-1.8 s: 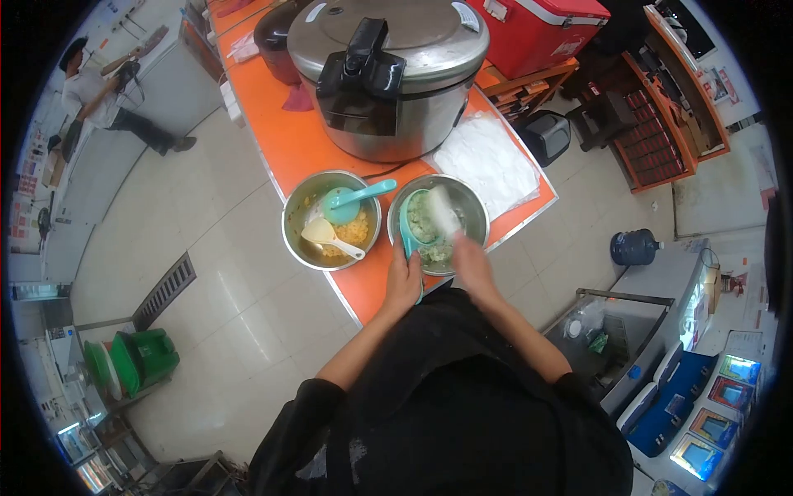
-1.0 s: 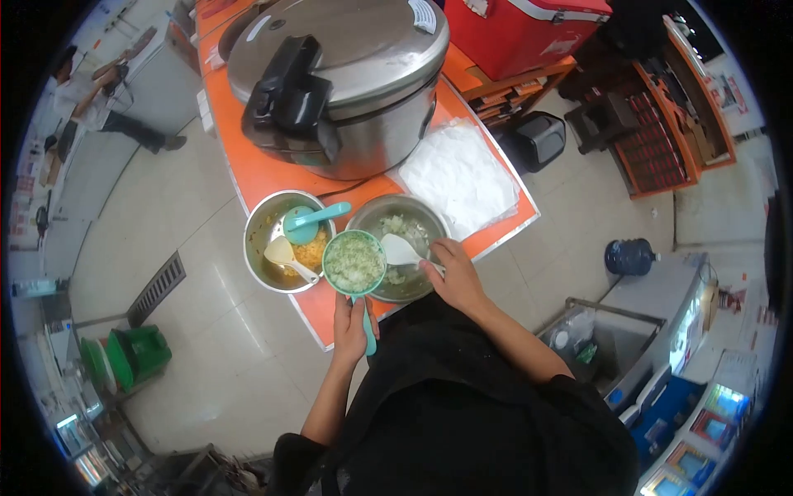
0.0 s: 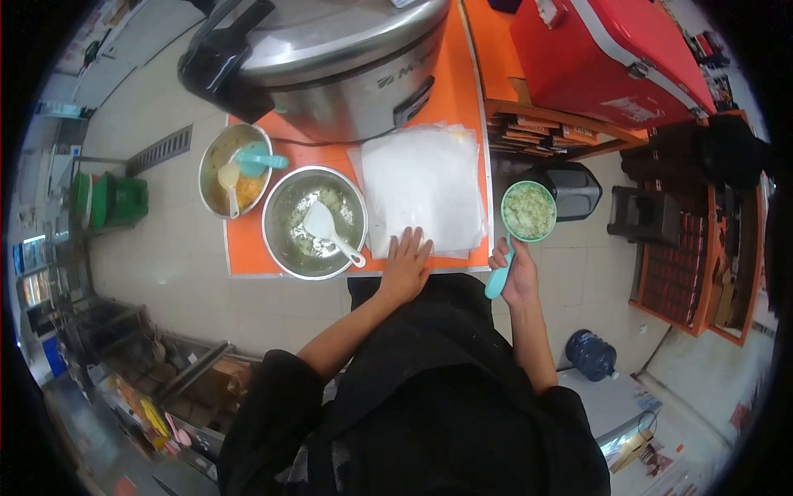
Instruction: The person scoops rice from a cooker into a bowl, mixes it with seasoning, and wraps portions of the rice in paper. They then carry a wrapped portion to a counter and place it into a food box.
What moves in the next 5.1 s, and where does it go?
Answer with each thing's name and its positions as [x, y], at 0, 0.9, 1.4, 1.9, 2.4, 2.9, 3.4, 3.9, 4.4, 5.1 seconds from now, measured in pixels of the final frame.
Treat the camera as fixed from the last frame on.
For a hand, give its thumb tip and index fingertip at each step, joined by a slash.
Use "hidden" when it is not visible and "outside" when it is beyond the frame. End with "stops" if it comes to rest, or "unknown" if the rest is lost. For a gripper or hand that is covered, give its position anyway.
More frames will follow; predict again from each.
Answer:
teal rice mold scoop: [527, 216] [366, 186] [301, 223] stops
white wrapping paper sheet: [421, 190] [421, 190] [425, 189] [423, 181] [429, 212] [429, 212] [428, 213] [428, 215] [425, 225] [424, 224]
portion of green seasoned rice: [529, 211] [409, 249] stops
left hand: [425, 266]/[429, 241] [412, 254]/[417, 236] [412, 247]/[409, 249] [415, 246]/[421, 237] [384, 273]/[389, 268] [387, 275]/[394, 263] [379, 238]/[380, 242] [371, 236]/[372, 236] [367, 240]/[364, 237] [377, 274]/[368, 262]
right hand: [514, 237]/[509, 230] [374, 225]/[378, 185] [442, 250]/[443, 223] [480, 226]/[473, 217] [490, 259]/[483, 250] [486, 236]/[481, 235] [478, 204]/[471, 206] [483, 222]/[476, 225] [483, 217]/[480, 230] [473, 222]/[471, 226]

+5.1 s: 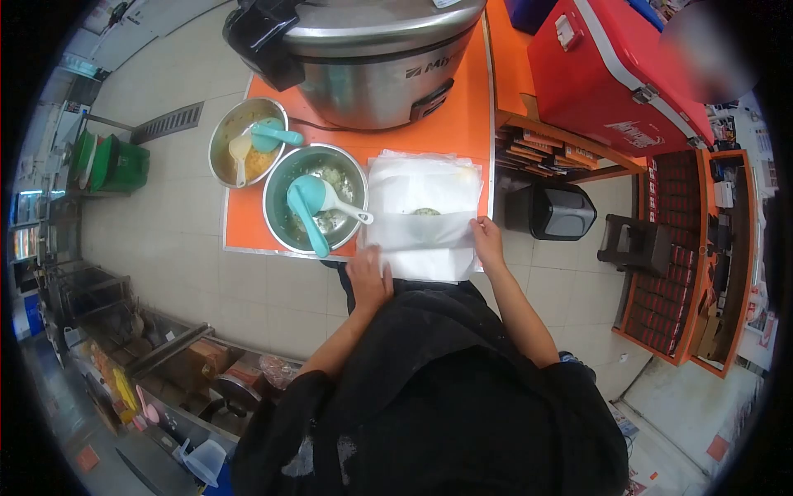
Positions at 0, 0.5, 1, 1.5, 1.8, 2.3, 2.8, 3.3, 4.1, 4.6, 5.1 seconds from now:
white wrapping paper sheet: [424, 221] [420, 214] [423, 216] [433, 225] [433, 226] [430, 228] [436, 232] [427, 230] [431, 219] [428, 218] [435, 213]
left hand: [375, 258]/[368, 245] [429, 256]/[437, 226] [431, 260]/[438, 229] [428, 244]/[431, 213] [421, 221]/[418, 222] [401, 231]/[404, 225] [426, 244]/[434, 229] [404, 251]/[408, 236] [410, 219]/[409, 214] [411, 220]/[411, 219] [442, 212]/[423, 203]
right hand: [472, 221]/[470, 226] [433, 185]/[430, 169] [432, 194]/[437, 194] [450, 223]/[448, 216] [450, 223]/[448, 223] [458, 230]/[455, 226] [459, 237]/[457, 232] [447, 250]/[447, 232] [457, 223]/[457, 217] [448, 231]/[451, 225] [438, 242]/[447, 226]

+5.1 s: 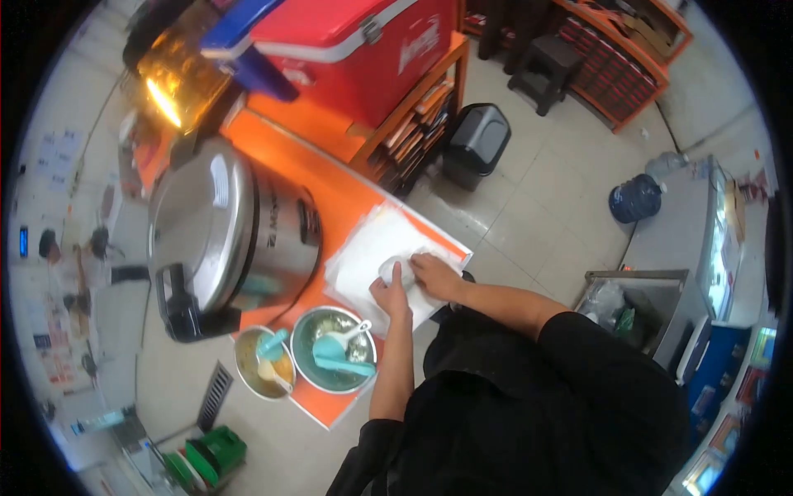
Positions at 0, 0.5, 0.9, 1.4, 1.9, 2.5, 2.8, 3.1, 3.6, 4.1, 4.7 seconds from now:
white wrapping paper sheet: [396, 272] [498, 233] [630, 174] [622, 130] [587, 32] outside outside outside outside outside outside
left hand: [397, 267]/[384, 275] [490, 234]/[490, 222] [627, 169]/[617, 162] [626, 121]/[613, 115] [585, 27]/[578, 24] outside outside outside outside outside outside
right hand: [421, 282]/[413, 266] [506, 255]/[511, 231] [635, 180]/[636, 174] [623, 133]/[624, 135] [588, 35]/[586, 36] outside outside outside outside outside outside

